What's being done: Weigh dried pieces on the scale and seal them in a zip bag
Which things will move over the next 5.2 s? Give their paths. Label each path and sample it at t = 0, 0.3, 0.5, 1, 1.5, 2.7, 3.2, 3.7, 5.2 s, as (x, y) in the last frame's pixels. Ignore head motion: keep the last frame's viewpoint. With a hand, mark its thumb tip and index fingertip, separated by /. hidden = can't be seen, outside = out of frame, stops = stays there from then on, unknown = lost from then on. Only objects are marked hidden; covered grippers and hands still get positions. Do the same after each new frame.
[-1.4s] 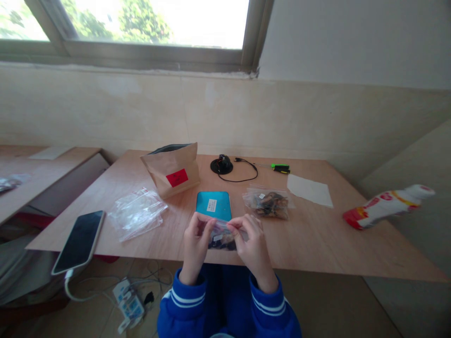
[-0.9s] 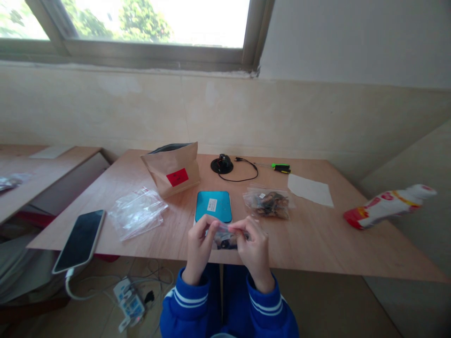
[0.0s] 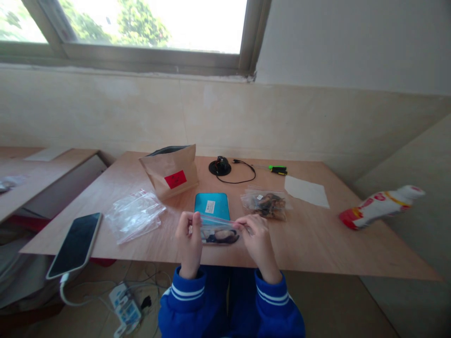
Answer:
clear zip bag of dried pieces: (219, 232) (224, 225) (224, 225) (229, 223) (266, 202) (257, 213) stops
brown paper pouch with red label: (171, 172) (171, 172) (171, 172) (171, 172) (171, 172) (171, 172) (171, 172) (166, 170) (173, 188)
left hand: (197, 214)/(200, 225) (197, 209)/(201, 221) (193, 208)/(197, 221) (198, 204)/(202, 215) (183, 218)/(185, 219) (176, 228)/(170, 215) (160, 207)/(158, 197) (169, 182)/(158, 163) (178, 205)/(183, 204)
right hand: (233, 222)/(235, 228) (241, 215)/(241, 219) (246, 217)/(246, 223) (247, 213)/(246, 218) (286, 187)/(291, 184) (232, 221)/(227, 212) (187, 161)/(176, 162) (171, 157)/(171, 160) unknown

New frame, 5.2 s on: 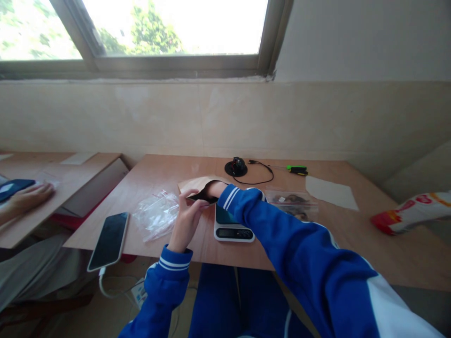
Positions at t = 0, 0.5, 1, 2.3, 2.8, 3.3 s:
brown paper pouch with red label: (197, 189) (200, 188) (199, 187) (207, 177) stops
handful of brown dried pieces: hidden hidden hidden (234, 194) (230, 205) (232, 204)
left hand: (203, 206)/(208, 205) (203, 203)/(197, 189) (203, 203)/(195, 190) (201, 175)/(193, 170) (197, 176)/(194, 174) (196, 179)/(194, 177)

